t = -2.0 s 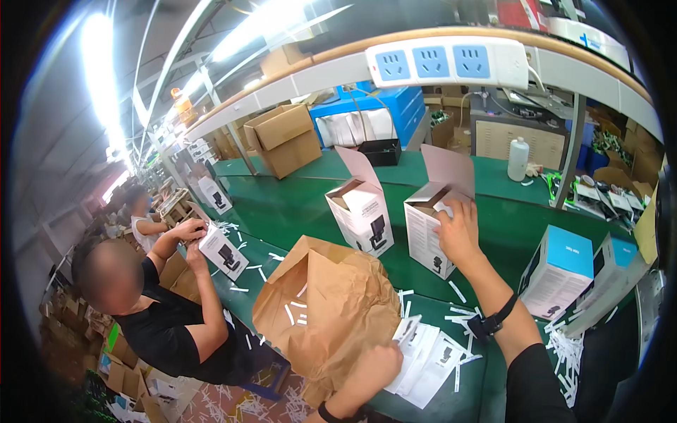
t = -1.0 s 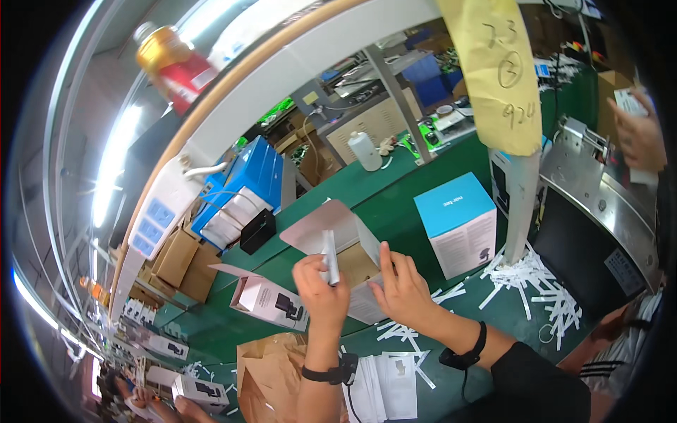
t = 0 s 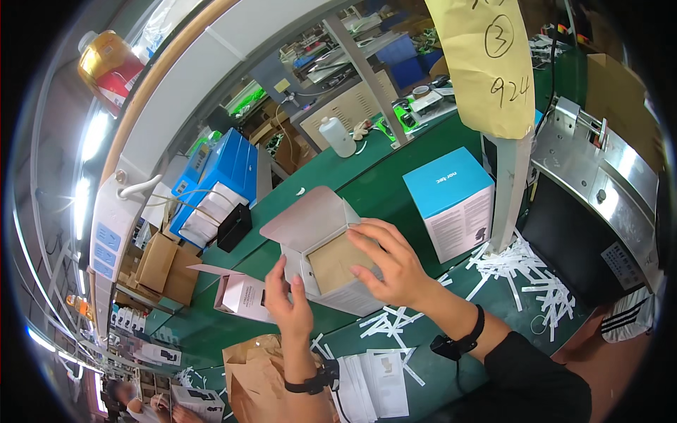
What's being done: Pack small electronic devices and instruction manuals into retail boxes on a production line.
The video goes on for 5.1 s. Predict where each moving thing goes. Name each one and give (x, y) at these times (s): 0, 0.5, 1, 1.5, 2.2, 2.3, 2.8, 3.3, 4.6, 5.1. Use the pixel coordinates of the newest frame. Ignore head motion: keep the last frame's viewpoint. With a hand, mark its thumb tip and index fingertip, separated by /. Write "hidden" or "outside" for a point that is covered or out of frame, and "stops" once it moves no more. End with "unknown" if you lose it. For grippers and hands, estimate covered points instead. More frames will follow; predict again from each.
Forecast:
white retail box with blue lid: (336, 270) (349, 262) (364, 260) (381, 249) (390, 253) (391, 251) (391, 250) (394, 239) (441, 207) (441, 207)
white retail box with blue lid: (243, 296) (243, 296) (243, 296) (243, 296) (243, 296) (243, 296) (243, 296) (243, 296) (281, 289) (326, 289)
left hand: (298, 277)/(274, 258) (312, 275)/(291, 252) (365, 283)/(356, 248) (355, 250)/(323, 230) (364, 266)/(343, 241) (363, 265)/(352, 244) (393, 272)/(381, 259) (391, 261)/(387, 252) (383, 382)/(354, 373) (354, 398)/(354, 383)
right hand: (359, 265)/(355, 231) (379, 251)/(364, 221) (371, 270)/(366, 259) (381, 233)/(379, 189) (391, 254)/(389, 226) (393, 252)/(392, 228) (408, 273)/(404, 248) (405, 249)/(407, 235) (289, 289)/(274, 278) (363, 280)/(358, 274)

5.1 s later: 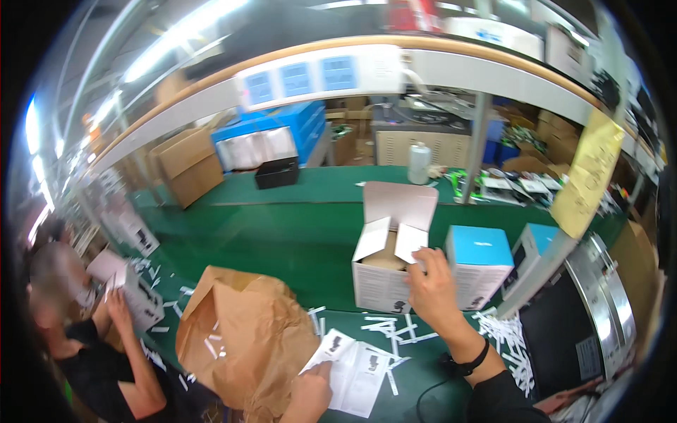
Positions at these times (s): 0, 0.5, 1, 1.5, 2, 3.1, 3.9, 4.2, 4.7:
white retail box with blue lid: (387, 266) (386, 263) (384, 258) (389, 260) (381, 261) (408, 259) (411, 264) (407, 263) (444, 266)
white instruction manual: (330, 354) (377, 219) (367, 216) hidden hidden hidden hidden hidden hidden
left hand: (322, 381)/(329, 368) (381, 241)/(373, 223) (363, 242)/(354, 203) (391, 247)/(393, 239) (380, 240)/(375, 232) (401, 259)/(402, 246) (400, 274)/(409, 265) (406, 265)/(413, 256) (438, 266)/(441, 259)
right hand: (411, 278)/(413, 271) (416, 272)/(430, 250) (426, 275)/(436, 253) (415, 271)/(414, 261) (432, 246)/(456, 218) (428, 267)/(440, 255) (438, 288)/(445, 283) (448, 269)/(455, 264) (467, 262)/(471, 260)

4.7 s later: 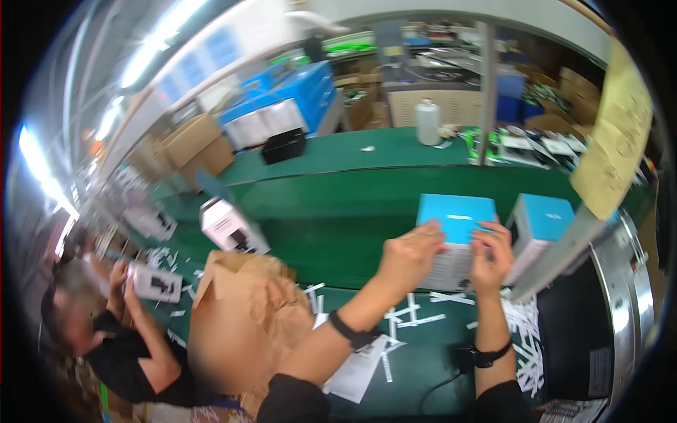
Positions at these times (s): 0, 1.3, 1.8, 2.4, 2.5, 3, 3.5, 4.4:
white retail box with blue lid: (455, 239) (504, 238) stops
white retail box with blue lid: (233, 227) (233, 227) (233, 227) (247, 225) (254, 220) (388, 216) (395, 227) (424, 227)
white instruction manual: hidden (335, 346) (341, 344) (337, 337) (334, 337) (316, 328) (349, 184) (313, 224)
left hand: (437, 244)/(440, 236) (358, 363)/(348, 352) (354, 363)/(349, 349) (347, 361)/(344, 343) (343, 362)/(343, 344) (300, 348)/(292, 330) (355, 200)/(341, 182) (305, 235)/(284, 210)
right hand: (471, 239)/(476, 237) (321, 277)/(311, 262) (239, 202)/(260, 172) (244, 197)/(256, 191) (257, 188)/(264, 191) (417, 151)/(414, 155) (394, 205)/(413, 172) (415, 207)/(444, 189)

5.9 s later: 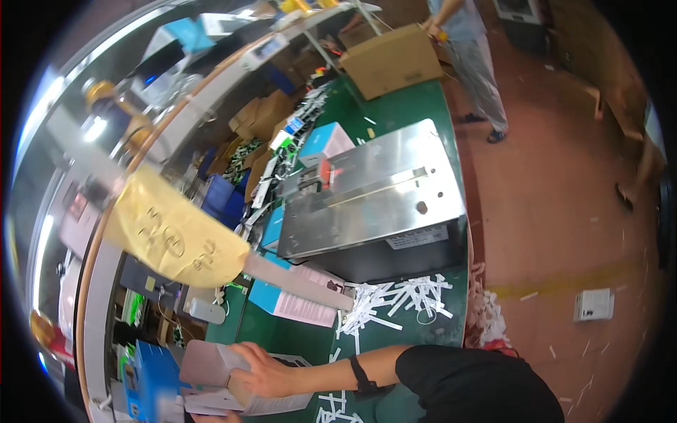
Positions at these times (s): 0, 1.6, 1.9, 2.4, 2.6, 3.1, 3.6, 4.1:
white retail box with blue lid: (264, 386) (233, 343) (266, 365) (271, 357) (273, 350) (265, 356) (260, 352) (265, 344)
left hand: (218, 401)/(190, 403) (225, 399)/(206, 397) (241, 385)/(225, 379) (245, 352)/(242, 352) (246, 346)/(245, 339) (252, 355)/(245, 351) (291, 366)/(248, 344) (268, 349)/(249, 330)
right hand: (246, 379)/(233, 370) (247, 380)/(237, 371) (255, 362)/(252, 360) (244, 326)/(244, 307) (257, 325)/(253, 306) (263, 333)/(252, 327) (298, 349)/(259, 330) (276, 332)/(262, 318)

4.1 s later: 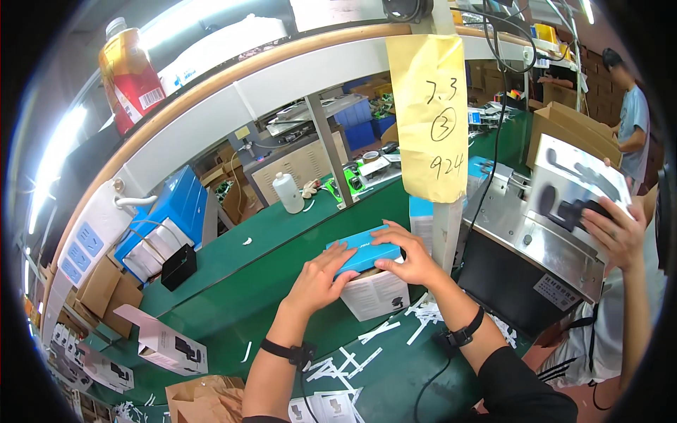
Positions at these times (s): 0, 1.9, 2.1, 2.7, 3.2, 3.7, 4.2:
white retail box with blue lid: (370, 275) (418, 243) stops
white retail box with blue lid: outside outside outside outside outside outside (421, 355)
white instruction manual: hidden hidden hidden hidden hidden outside (307, 417)
left hand: (354, 278)/(352, 247) (465, 391)/(469, 353) (428, 395)/(450, 363) (397, 375)/(427, 348) (402, 386)/(424, 359) outside/(418, 415) outside/(305, 419)
right hand: (377, 270)/(376, 248) outside outside outside outside outside (459, 378)/(452, 382)

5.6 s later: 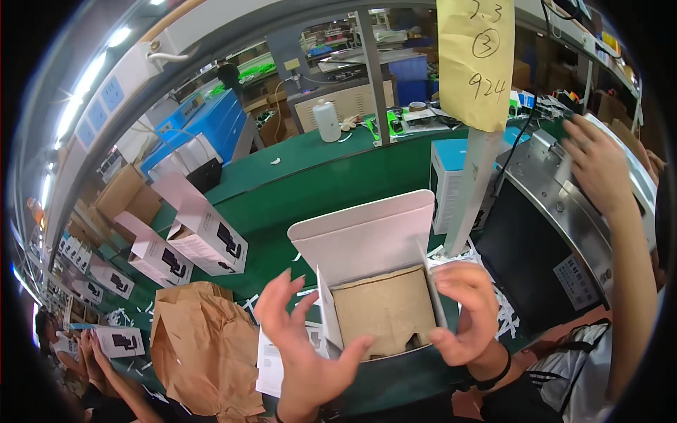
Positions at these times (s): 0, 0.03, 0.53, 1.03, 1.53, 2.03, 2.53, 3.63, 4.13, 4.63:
white retail box with blue lid: (381, 307) (387, 304) (372, 315) (380, 316) (384, 323) (380, 308) (384, 324) (403, 337) (379, 332) (368, 183)
left hand: (361, 329)/(307, 278) (364, 330)/(310, 281) (339, 338)/(326, 323) (363, 343)/(373, 324) (360, 343)/(338, 328) (370, 366)/(354, 335) (363, 374)/(363, 357) (385, 394)/(379, 397) (357, 346)/(324, 301) (367, 199)/(301, 155)
right hand: (438, 325)/(441, 288) (438, 328)/(439, 289) (419, 343)/(403, 324) (422, 323)/(420, 329) (420, 332)/(433, 269) (399, 367)/(421, 313) (430, 379)/(417, 356) (430, 385)/(440, 371) (443, 388)/(456, 370) (478, 302)/(481, 296)

